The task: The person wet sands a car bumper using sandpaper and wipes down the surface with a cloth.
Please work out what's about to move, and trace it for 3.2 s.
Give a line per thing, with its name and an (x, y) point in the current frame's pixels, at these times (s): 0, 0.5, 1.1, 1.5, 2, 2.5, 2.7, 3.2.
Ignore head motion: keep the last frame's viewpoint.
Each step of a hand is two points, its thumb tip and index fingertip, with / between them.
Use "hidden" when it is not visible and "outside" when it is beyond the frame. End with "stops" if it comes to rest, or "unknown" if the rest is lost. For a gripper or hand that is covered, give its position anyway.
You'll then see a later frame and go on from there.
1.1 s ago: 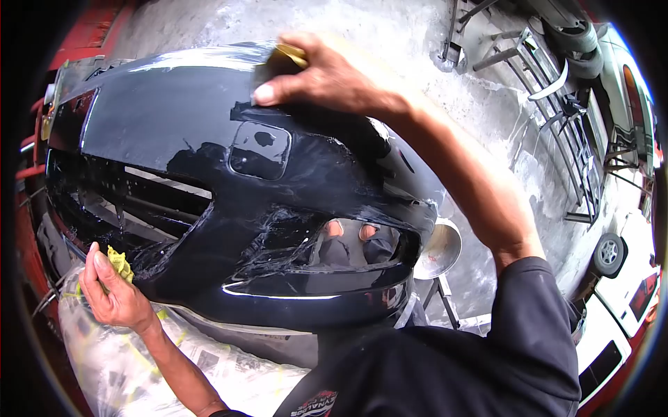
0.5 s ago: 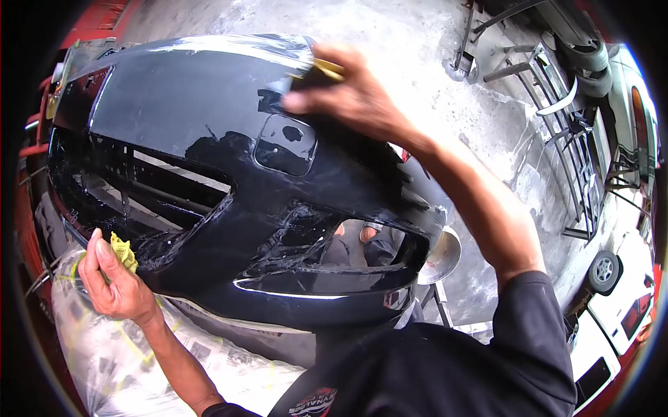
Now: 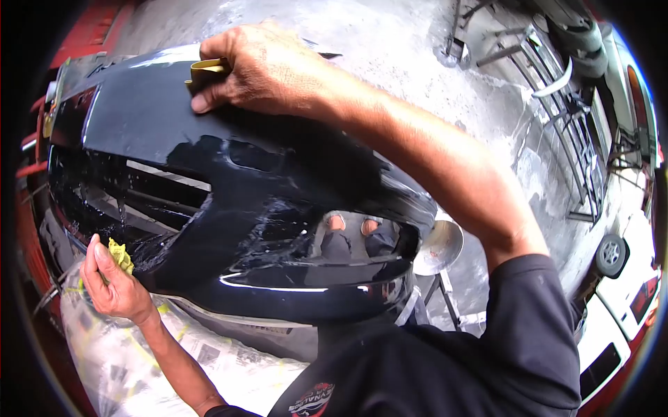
folded yellow sandpaper: (207, 71) (336, 158) (290, 196) (344, 196) (337, 191) (431, 229) (421, 219) (435, 234)
crumpled yellow cloth: (120, 257) (119, 256) (119, 255) (118, 253) (116, 250) (111, 247) stops
right hand: (204, 110)/(221, 76) (309, 183)/(331, 161) (295, 195)/(298, 185) (342, 203)/(345, 196) (335, 201)/(337, 190) (407, 229)/(418, 221) (403, 226)/(415, 219) (408, 234)/(418, 227)

